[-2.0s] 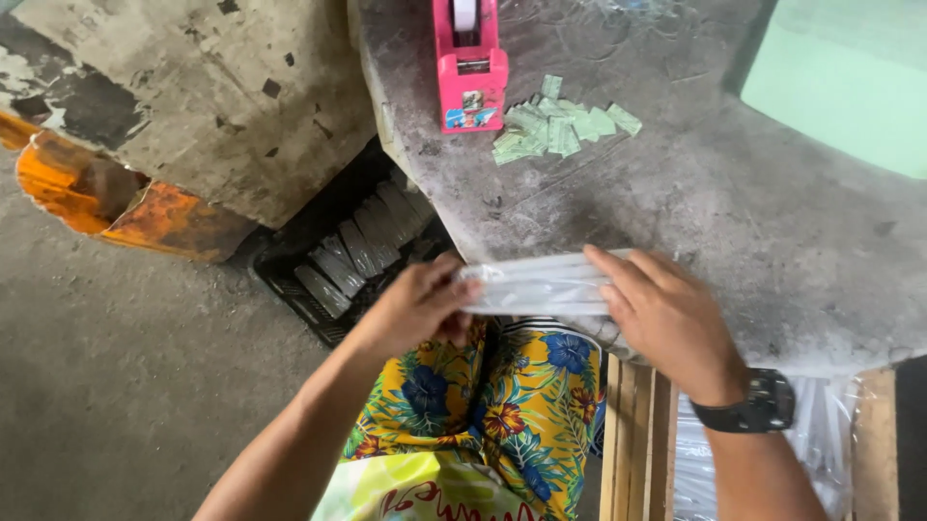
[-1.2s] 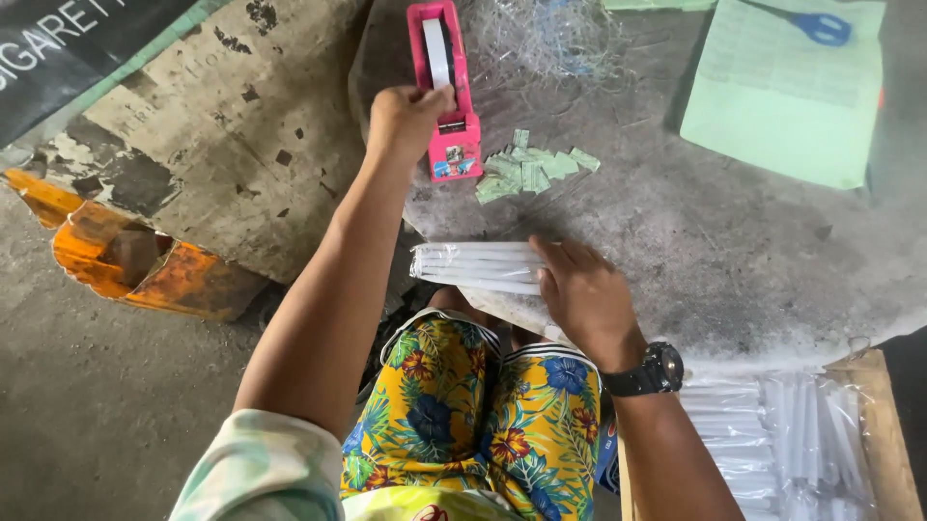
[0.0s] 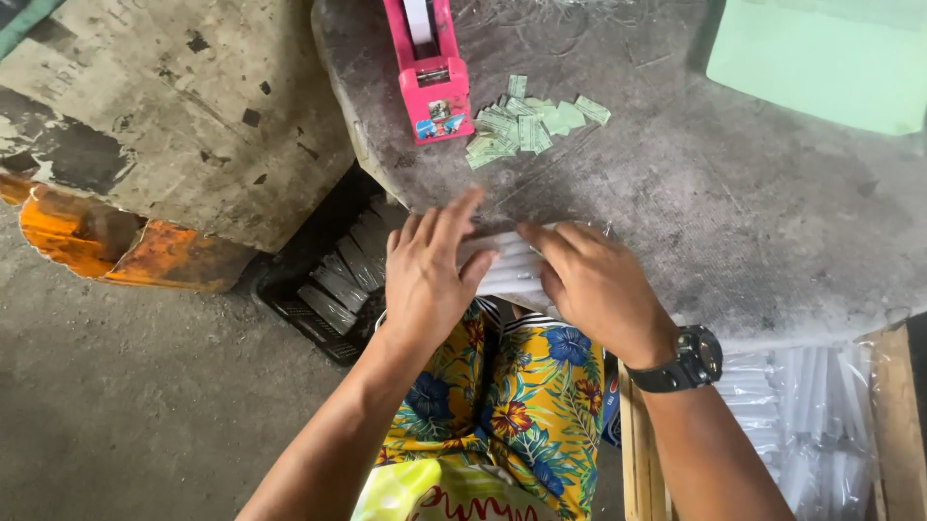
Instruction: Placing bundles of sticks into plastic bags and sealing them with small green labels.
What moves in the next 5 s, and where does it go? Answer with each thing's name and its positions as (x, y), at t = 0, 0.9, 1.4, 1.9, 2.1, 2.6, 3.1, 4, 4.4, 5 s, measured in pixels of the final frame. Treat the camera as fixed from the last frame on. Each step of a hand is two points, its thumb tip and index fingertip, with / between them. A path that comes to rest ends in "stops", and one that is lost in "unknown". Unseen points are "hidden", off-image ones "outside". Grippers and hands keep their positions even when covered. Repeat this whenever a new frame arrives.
plastic-wrapped bundle of white candle sticks: (504, 263) (487, 316) (543, 283) (597, 261) (576, 249) (578, 222) (583, 218) (572, 222) (574, 216) (583, 222)
left hand: (488, 249)/(480, 194) (492, 327)/(471, 326) (543, 419)/(552, 357) (552, 330)/(560, 287) (546, 313)/(552, 307) (548, 301)/(544, 302) (560, 295)/(546, 280) (545, 295)/(541, 300) (552, 298)/(543, 299) (553, 293)/(543, 292)
right hand: (539, 261)/(523, 234) (534, 290)/(501, 262) (609, 303)/(603, 258) (672, 343)/(686, 295) (601, 326)/(597, 275) (545, 314)/(558, 296) (569, 296)/(571, 302) (575, 295)/(581, 297) (568, 305)/(557, 291) (568, 311)/(590, 303)

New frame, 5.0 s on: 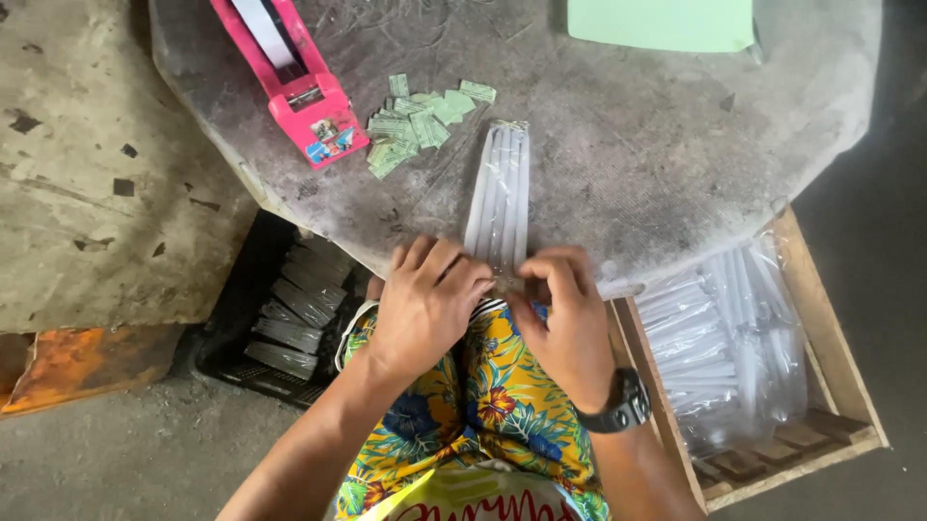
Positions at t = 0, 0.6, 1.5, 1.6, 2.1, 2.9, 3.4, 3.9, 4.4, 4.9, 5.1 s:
plastic-wrapped bundle of white candle sticks: (500, 200) (496, 192) (486, 239) (485, 235) (503, 195) (512, 148) (518, 150) (499, 158) (506, 165) (510, 149) (498, 150)
left hand: (491, 276)/(482, 277) (489, 280)/(482, 275) (480, 328)/(443, 303) (478, 326)/(444, 338) (465, 280)/(469, 291) (299, 47)/(300, 82) (327, 131)/(319, 134) (432, 248)/(432, 256) (512, 253)/(514, 252) (504, 228)/(498, 222) (490, 219)/(490, 206)
right hand: (511, 288)/(529, 274) (500, 282)/(506, 276) (487, 336)/(476, 326) (488, 336)/(479, 326) (497, 294)/(501, 297) (499, 242)/(509, 244) (507, 232)/(513, 237) (499, 225)/(499, 228) (504, 228)/(498, 227) (497, 227)/(491, 231) (500, 230)/(492, 242)

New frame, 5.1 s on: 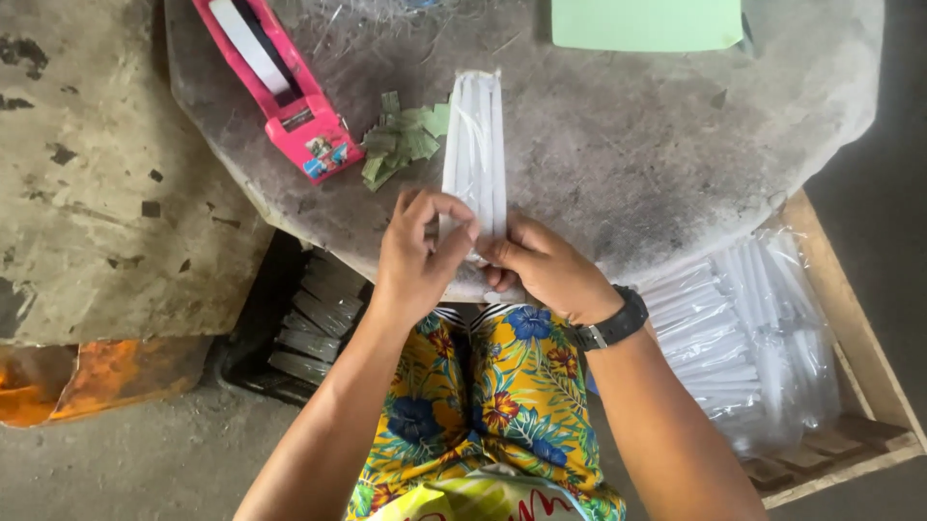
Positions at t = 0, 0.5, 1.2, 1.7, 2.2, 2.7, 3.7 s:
plastic-wrapped bundle of white candle sticks: (475, 162) (495, 149) (531, 153) (534, 172) (496, 235) (459, 267) (308, 287)
left hand: (468, 227)/(467, 215) (413, 200)/(411, 190) (468, 236)/(473, 257) (493, 245)/(490, 253) (468, 313)/(476, 293) (434, 344)/(414, 284) (328, 311)/(338, 323)
right hand: (479, 238)/(474, 249) (487, 226)/(486, 236) (488, 229)/(488, 248) (495, 232)/(496, 258) (515, 226)/(507, 240) (456, 296)/(441, 263) (516, 216)/(523, 211)

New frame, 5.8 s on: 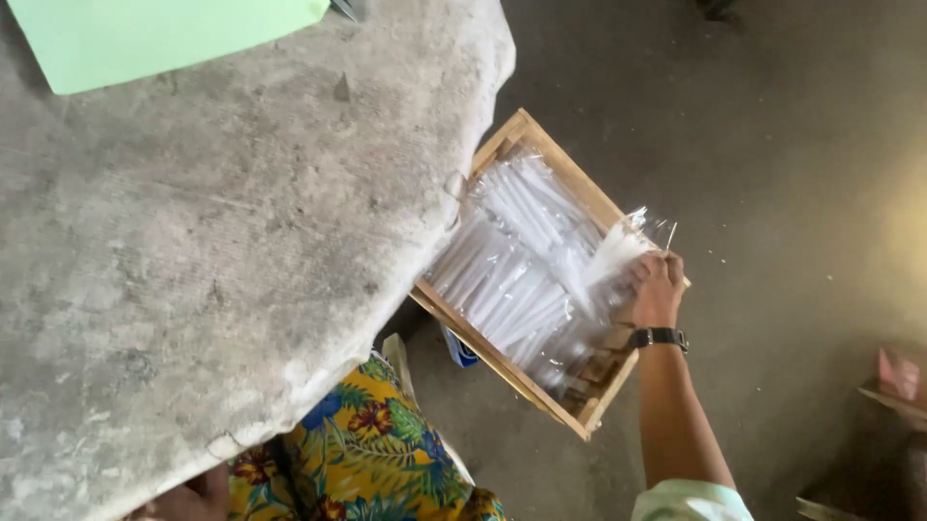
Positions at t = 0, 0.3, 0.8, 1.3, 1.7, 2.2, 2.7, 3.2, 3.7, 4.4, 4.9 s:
plastic-wrapped bundle of white candle sticks: (616, 255) (522, 358) outside outside outside outside outside outside outside outside outside
left hand: (211, 442)/(204, 499) outside/(316, 483) outside outside outside outside outside outside outside outside outside
right hand: (647, 258)/(654, 258) (593, 331)/(589, 385) outside outside outside outside outside/(293, 473) outside outside outside outside

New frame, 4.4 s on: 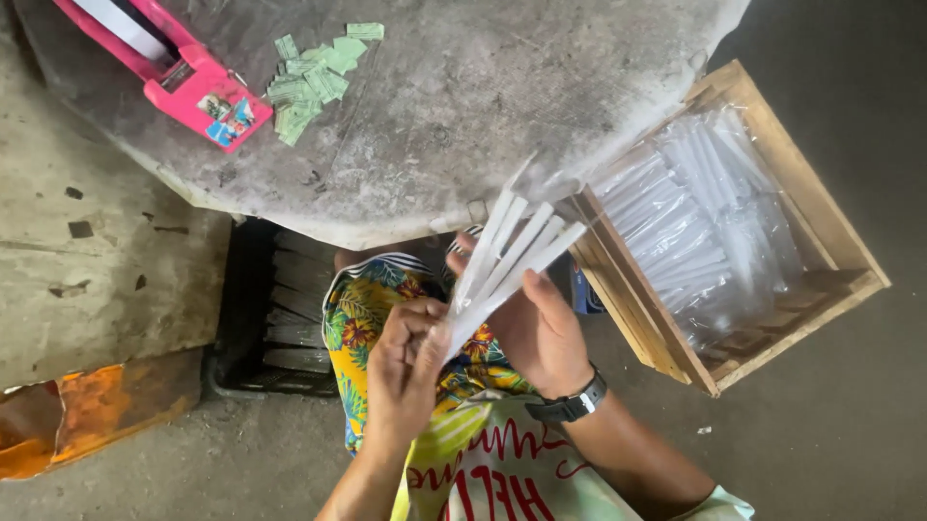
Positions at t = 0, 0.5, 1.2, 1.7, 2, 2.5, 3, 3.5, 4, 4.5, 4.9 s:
plastic-wrapped bundle of white candle sticks: (495, 275) (489, 284) (488, 287) (492, 245) (483, 243) (506, 312) (507, 302) (480, 304) (463, 330) (491, 318) (507, 315)
small green paper label: hidden hidden hidden hidden hidden hidden hidden (500, 322) (397, 291) (321, 268) (278, 280)
left hand: (442, 331)/(448, 323) (466, 338)/(450, 321) (466, 334)/(456, 322) (470, 318)/(452, 315) (444, 288)/(444, 305) (277, 137)/(255, 131) (371, 203)/(377, 213) (489, 325)/(488, 316) (436, 312)/(423, 309) (319, 272)/(324, 251) (279, 284)/(262, 244)
right hand: (525, 272)/(490, 225) (494, 294)/(477, 236) (483, 286)/(477, 253) (485, 252)/(470, 225) (480, 235)/(459, 204) (516, 303)/(501, 298) (508, 300)/(493, 271) (488, 312)/(467, 282) (469, 335)/(448, 323) (496, 309)/(471, 281) (540, 325)/(505, 312)

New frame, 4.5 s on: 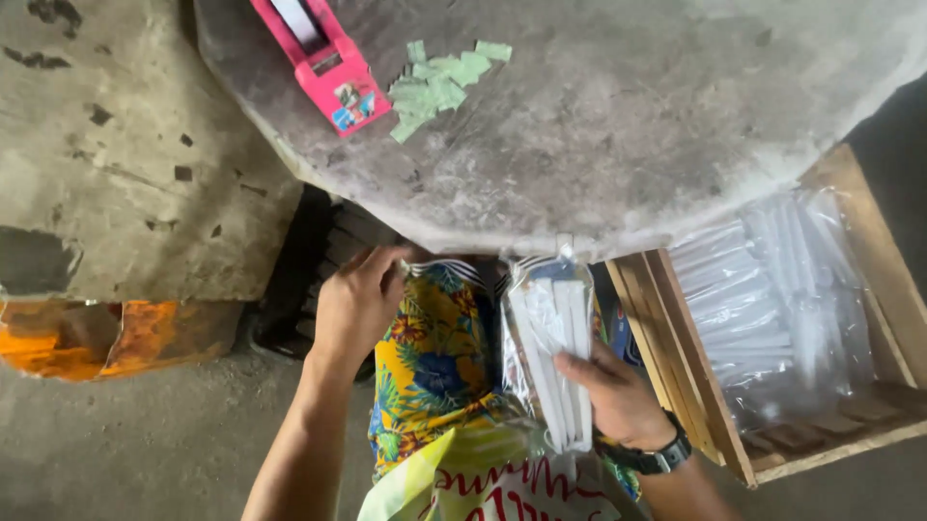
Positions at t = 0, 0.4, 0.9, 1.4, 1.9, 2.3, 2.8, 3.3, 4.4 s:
plastic-wrapped bundle of white candle sticks: (555, 357) (561, 353) (533, 369) (526, 368) (539, 361) (546, 361) (546, 364) (531, 372) (567, 333)
small green paper label: (403, 268) (374, 274) (461, 289) (505, 312) (516, 311) (526, 311) (522, 334) (491, 310) (561, 344)
left hand: (401, 271)/(409, 252) (372, 278)/(371, 238) (453, 285)/(454, 283) (496, 295)/(498, 306) (523, 294)/(514, 300) (518, 302)/(510, 297) (516, 322)/(509, 331) (487, 299)/(482, 300) (512, 339)/(494, 292)
right hand: (565, 351)/(540, 314) (591, 373)/(561, 351) (544, 372)/(515, 344) (532, 373)/(494, 352) (544, 367)/(499, 350) (544, 365)/(508, 342) (539, 368)/(506, 338) (538, 383)/(493, 365) (576, 332)/(550, 299)

